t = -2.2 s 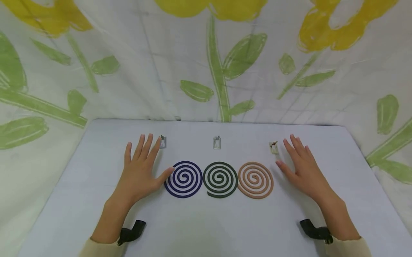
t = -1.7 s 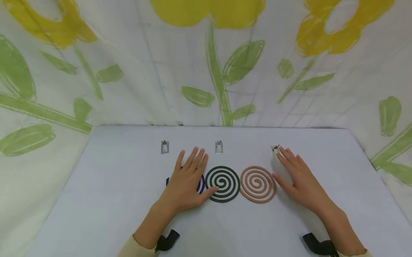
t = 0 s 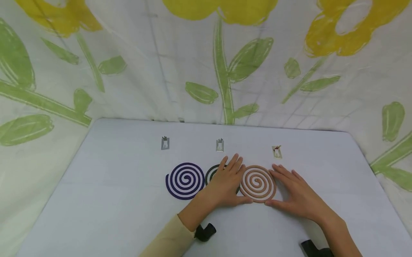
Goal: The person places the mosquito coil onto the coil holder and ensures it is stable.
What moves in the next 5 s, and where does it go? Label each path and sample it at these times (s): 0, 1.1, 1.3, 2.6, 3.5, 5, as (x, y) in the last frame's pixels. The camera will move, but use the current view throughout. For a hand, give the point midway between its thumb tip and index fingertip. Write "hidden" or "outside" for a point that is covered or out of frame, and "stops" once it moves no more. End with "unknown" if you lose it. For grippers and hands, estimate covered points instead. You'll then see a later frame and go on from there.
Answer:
orange spiral mosquito coil: (257, 183) (258, 183) (259, 183) (259, 182) (260, 179) (258, 175)

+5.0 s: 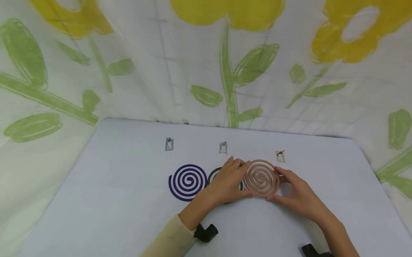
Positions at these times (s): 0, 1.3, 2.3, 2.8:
orange spiral mosquito coil: (261, 178) (270, 157) (283, 148) (286, 147)
left hand: (250, 178) (259, 158) (272, 149) (275, 148)
right hand: (269, 184) (278, 162) (290, 153) (292, 153)

